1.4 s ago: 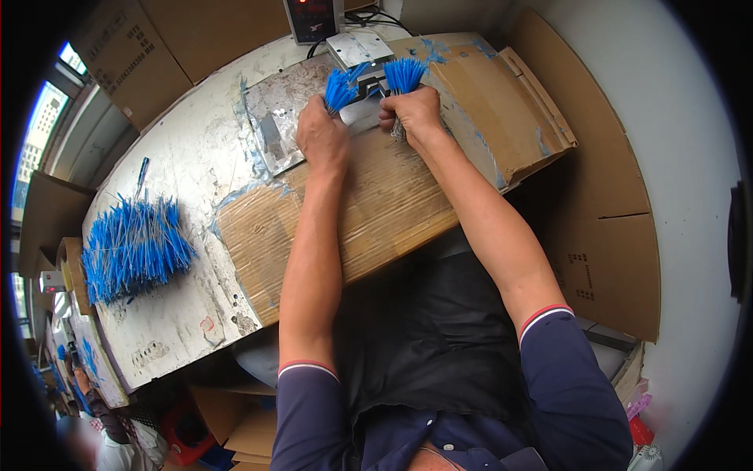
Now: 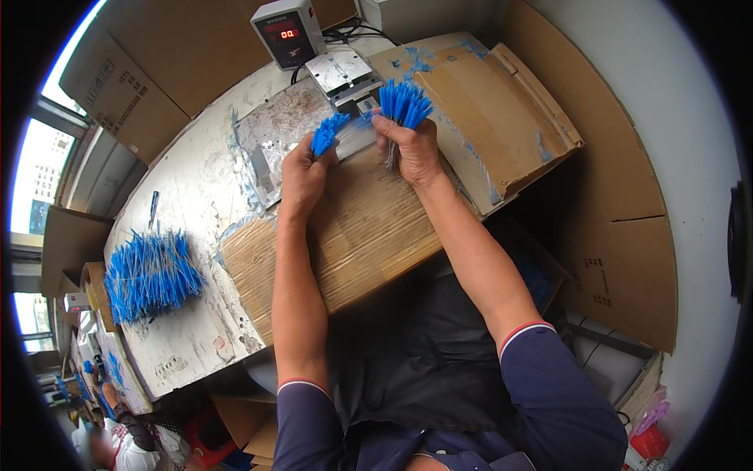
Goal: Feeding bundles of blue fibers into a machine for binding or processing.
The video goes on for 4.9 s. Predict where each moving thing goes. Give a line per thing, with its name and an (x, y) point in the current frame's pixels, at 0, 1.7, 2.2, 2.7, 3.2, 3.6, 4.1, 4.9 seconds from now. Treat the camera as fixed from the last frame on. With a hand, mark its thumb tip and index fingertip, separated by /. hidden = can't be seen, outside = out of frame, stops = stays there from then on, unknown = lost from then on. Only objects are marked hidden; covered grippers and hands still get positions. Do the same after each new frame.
small bundle of blue-tipped fibers: (324, 140) (305, 138) (293, 144) (304, 137) (311, 128) (315, 126) (313, 125) (309, 128)
left hand: (329, 149)/(332, 145) (329, 141)/(329, 143) (313, 150)/(310, 155) (310, 147)/(308, 151) (315, 144)/(312, 150) (318, 142)/(315, 151) stops
right hand: (378, 117)/(379, 113) (387, 108)/(393, 120) stops

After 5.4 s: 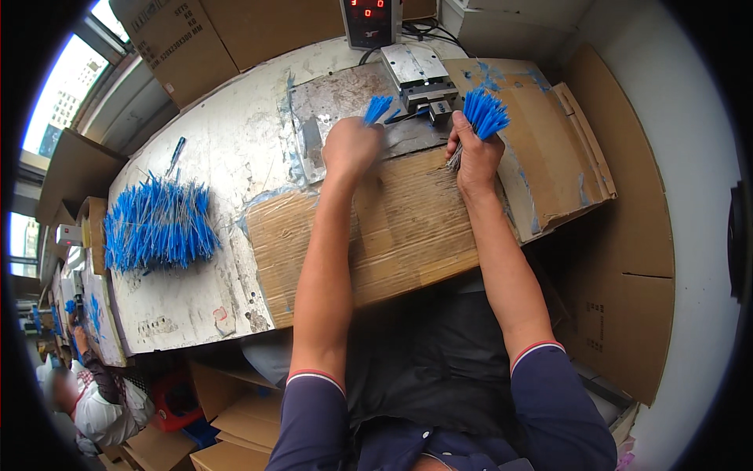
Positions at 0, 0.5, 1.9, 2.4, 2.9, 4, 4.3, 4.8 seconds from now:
small bundle of blue-tipped fibers: (375, 113) (371, 112) (375, 114) (375, 113) (360, 113) (395, 140) (374, 126) (386, 130)
thick bundle of blue-tipped fibers: (480, 122) (479, 124) (479, 123) (480, 125) (480, 126) (461, 130) (451, 139) (438, 151)
left hand: (375, 133)/(368, 145) (373, 132)/(367, 144) (378, 135)/(373, 143) (378, 135)/(374, 143) (372, 135)/(369, 144) (407, 151)/(411, 150) (396, 134)/(397, 131) (413, 143)/(409, 136)
right hand: (457, 114)/(459, 127) (456, 114)/(458, 127) (456, 114)/(458, 127) (457, 114)/(458, 129) (458, 115)/(459, 127) (435, 129)/(433, 123) (428, 145)/(432, 138) (414, 158)/(414, 147)

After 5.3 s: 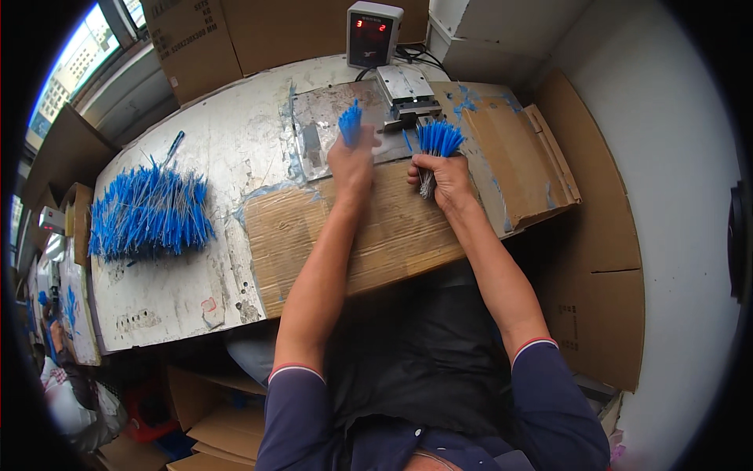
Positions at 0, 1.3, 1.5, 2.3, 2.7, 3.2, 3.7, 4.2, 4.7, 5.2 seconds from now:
small bundle of blue-tipped fibers: (351, 127) (393, 127) (396, 128) (419, 158) (412, 157) (403, 164) (405, 173) (371, 160) (388, 146) (396, 141)
thick bundle of blue-tipped fibers: (437, 148) (441, 135) (440, 135) (480, 150) (477, 151) (464, 147) (455, 145) stops
left hand: (369, 130)/(371, 133) (385, 140)/(384, 131) (389, 141)/(387, 135) (407, 172)/(402, 162) (398, 168)/(396, 162) (390, 171)/(390, 165) (392, 178)/(399, 165) (371, 167)/(366, 160) (381, 154)/(376, 149) (382, 150)/(381, 145)
right hand: (414, 156)/(418, 154) (421, 133)/(422, 138) (423, 134)/(423, 138) (466, 141)/(461, 143) (463, 141)/(464, 144) (450, 142)/(450, 142) (437, 144)/(436, 142) stops

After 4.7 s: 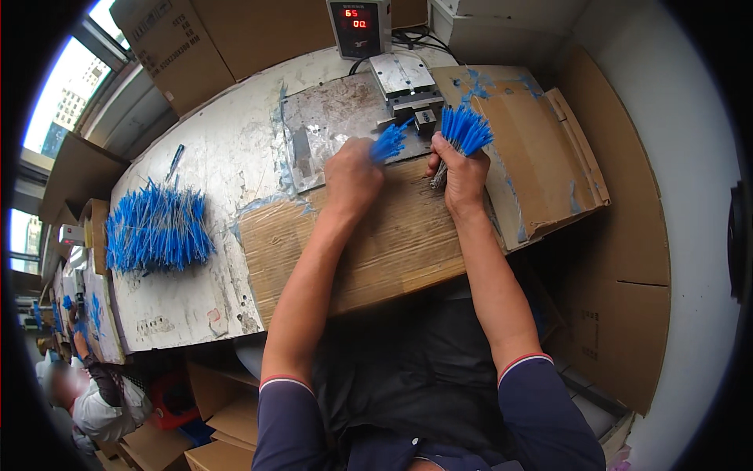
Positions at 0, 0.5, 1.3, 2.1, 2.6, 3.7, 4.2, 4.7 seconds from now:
small bundle of blue-tipped fibers: (386, 145) (395, 139) (385, 131) (378, 169) (382, 173) (376, 130) (346, 127) (352, 124)
thick bundle of blue-tipped fibers: (461, 139) (461, 139) (464, 140) (453, 140) (448, 143) (440, 153) (447, 126) (447, 125)
left hand: (378, 155)/(373, 150) (379, 151)/(378, 144) (370, 141)/(368, 139) (381, 177)/(377, 171) (378, 181)/(375, 171) (400, 140)/(397, 135) (362, 125)/(365, 126) (360, 121)/(353, 119)
right hand: (437, 138)/(439, 137) (438, 137)/(439, 138) (441, 136)/(442, 138) (433, 140)/(432, 141) (429, 149)/(431, 145) (418, 163)/(421, 156) (428, 139)/(430, 141) (425, 135)/(428, 137)

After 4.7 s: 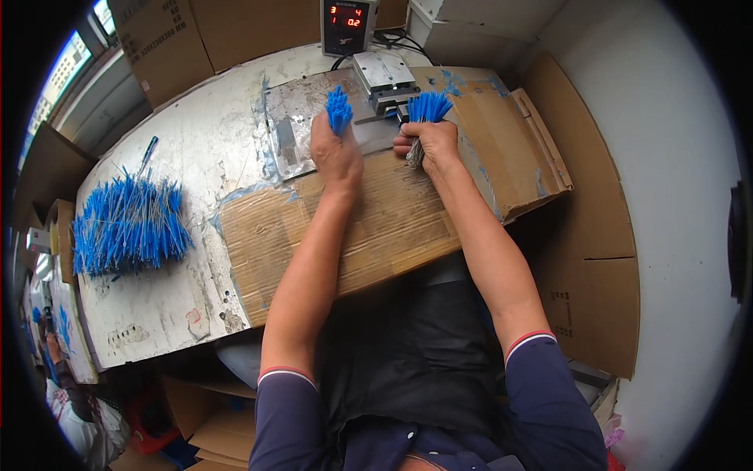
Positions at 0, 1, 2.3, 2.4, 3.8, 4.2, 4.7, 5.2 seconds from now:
small bundle of blue-tipped fibers: (339, 114) (378, 111) (374, 106) (376, 108) (357, 105) (372, 108) (382, 112) (364, 102)
left hand: (347, 112)/(339, 110) (363, 128)/(364, 120) (360, 123)/(357, 114) (361, 126)/(358, 116) (351, 119)/(347, 112) (359, 125)/(356, 117) (363, 129)/(363, 121) (362, 120)/(353, 111)

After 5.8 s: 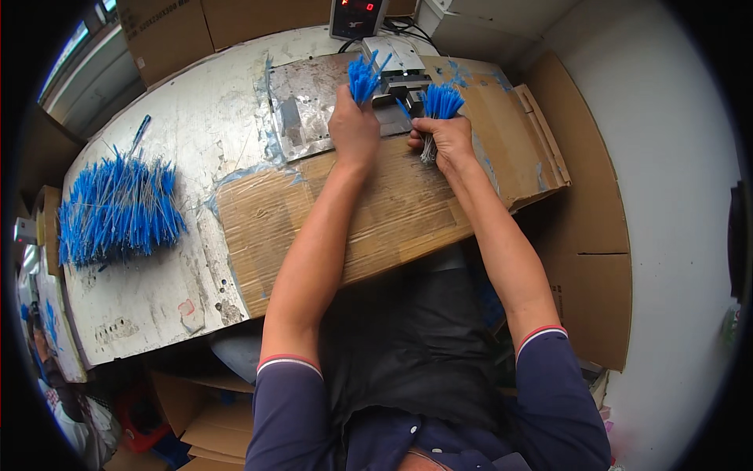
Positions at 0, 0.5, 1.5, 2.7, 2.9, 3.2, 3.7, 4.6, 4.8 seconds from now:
small bundle of blue-tipped fibers: (362, 82) (362, 83) (394, 98) (359, 84) (359, 83) (358, 84) (367, 86) (392, 98) (376, 90)
left hand: (367, 96)/(362, 93) (359, 99)/(352, 93) (375, 116)/(376, 103) (365, 92)/(362, 95) (363, 91)/(360, 94) (359, 97)/(352, 92) (361, 105)/(356, 93) (372, 114)/(373, 107) (364, 109)/(362, 103)

